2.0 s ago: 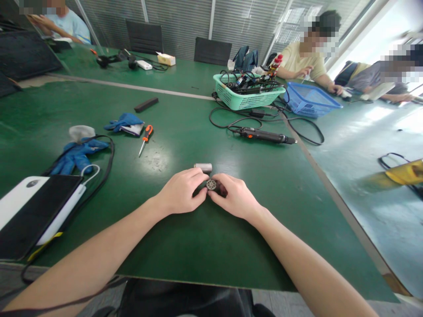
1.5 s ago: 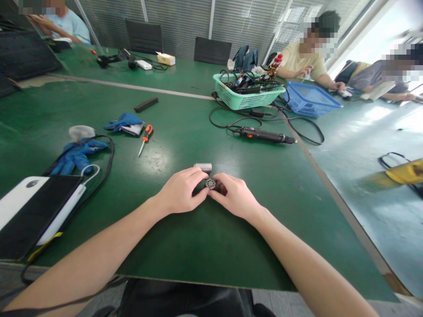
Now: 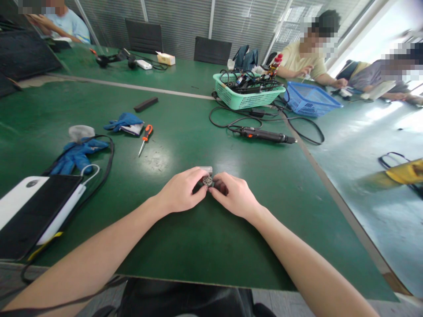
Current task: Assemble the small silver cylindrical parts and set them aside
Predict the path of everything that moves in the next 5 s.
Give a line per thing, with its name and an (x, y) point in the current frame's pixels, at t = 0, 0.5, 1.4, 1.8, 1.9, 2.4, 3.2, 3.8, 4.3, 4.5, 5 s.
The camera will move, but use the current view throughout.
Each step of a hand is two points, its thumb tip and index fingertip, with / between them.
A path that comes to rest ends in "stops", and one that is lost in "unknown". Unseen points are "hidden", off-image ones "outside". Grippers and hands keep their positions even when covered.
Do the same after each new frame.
short silver geared cylinder: (208, 181) (208, 181) (209, 187) (210, 187) (210, 187) (210, 187) (210, 186) (211, 185) (212, 184) (214, 184) (215, 188)
left hand: (205, 187)/(210, 180) (207, 189)/(210, 180) (212, 194)/(211, 186) (213, 194)/(212, 186) (213, 195)/(212, 186) (212, 194)/(214, 186) (212, 194)/(214, 188) (211, 193)/(211, 183) (210, 193)/(211, 184) (208, 194)/(209, 186) (207, 193)/(205, 187)
right hand: (213, 189)/(213, 184) (215, 188)/(211, 183) (214, 186)/(215, 187) (216, 186)/(216, 190) (216, 186)/(217, 190) (217, 187)/(217, 190) (215, 186)/(215, 190) (218, 179)/(217, 188) (211, 192)/(212, 184) (217, 191)/(213, 182) (220, 193)/(213, 186)

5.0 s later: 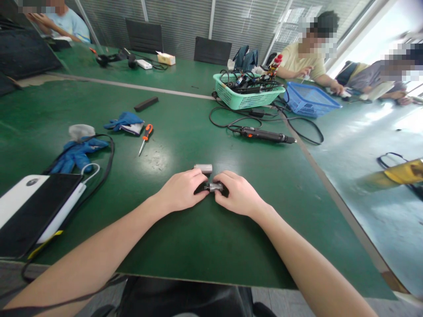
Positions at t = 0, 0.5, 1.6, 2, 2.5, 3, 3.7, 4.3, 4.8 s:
left hand: (207, 192)/(205, 186) (203, 188)/(203, 189) (196, 173)/(198, 162) (197, 174)/(201, 163) (197, 174)/(201, 162) (199, 186)/(202, 185) (201, 190)/(202, 188) (203, 191)/(202, 190) (204, 189)/(203, 188)
right hand: (220, 192)/(213, 185) (217, 191)/(211, 186) (214, 194)/(209, 187) (212, 192)/(208, 186) (212, 191)/(206, 184) (210, 193)/(207, 186) (208, 193)/(207, 188) (210, 192)/(207, 189) (212, 190)/(207, 187)

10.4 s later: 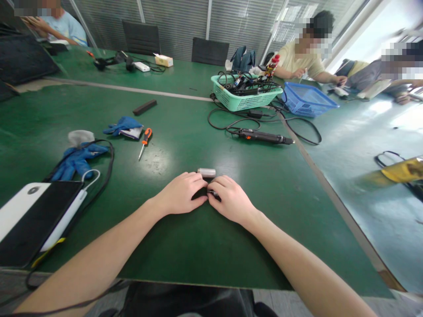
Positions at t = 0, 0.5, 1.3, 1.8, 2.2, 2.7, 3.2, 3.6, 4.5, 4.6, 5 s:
short silver geared cylinder: (213, 192) (212, 192) (211, 192) (211, 192) (211, 192) (247, 174) hidden hidden (230, 187) (216, 195) (213, 194)
right hand: (210, 193)/(208, 194) (209, 193)/(207, 195) (209, 193)/(206, 195) (208, 193)/(206, 195) (210, 194)/(207, 195) (243, 175)/(241, 175) (286, 173)/(286, 172) (284, 174)/(286, 173) (227, 187)/(224, 189) (216, 194)/(214, 196) (209, 196)/(208, 196)

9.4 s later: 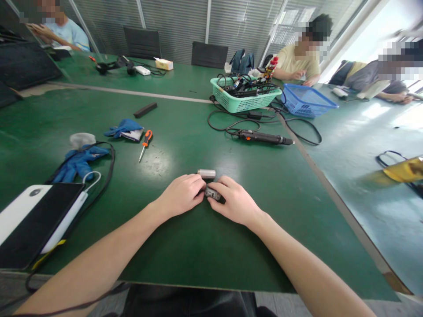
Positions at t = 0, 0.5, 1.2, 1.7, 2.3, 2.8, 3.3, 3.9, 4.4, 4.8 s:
short silver geared cylinder: (211, 193) (212, 191) (213, 191) (212, 191) (224, 182) (295, 169) (299, 173) stops
long smooth silver cylinder: (207, 173) (207, 173) (207, 173) (207, 173) (207, 173) (207, 173) (206, 174) (209, 178) (213, 187) (214, 191)
left hand: (202, 192)/(201, 192) (203, 191)/(202, 192) (201, 191)/(202, 192) (204, 193)/(203, 193) (207, 194)/(201, 193) (204, 190)/(201, 192) (198, 180)/(199, 173) (201, 184)/(203, 178) (206, 193)/(208, 186) (203, 191)/(205, 192)
right hand: (212, 198)/(208, 191) (214, 195)/(209, 190) (215, 195)/(210, 190) (213, 196)/(208, 191) (227, 185)/(222, 184) (295, 172)/(290, 168) (256, 166)/(254, 157) (217, 187)/(210, 174) (212, 192)/(208, 183) (212, 196)/(207, 189)

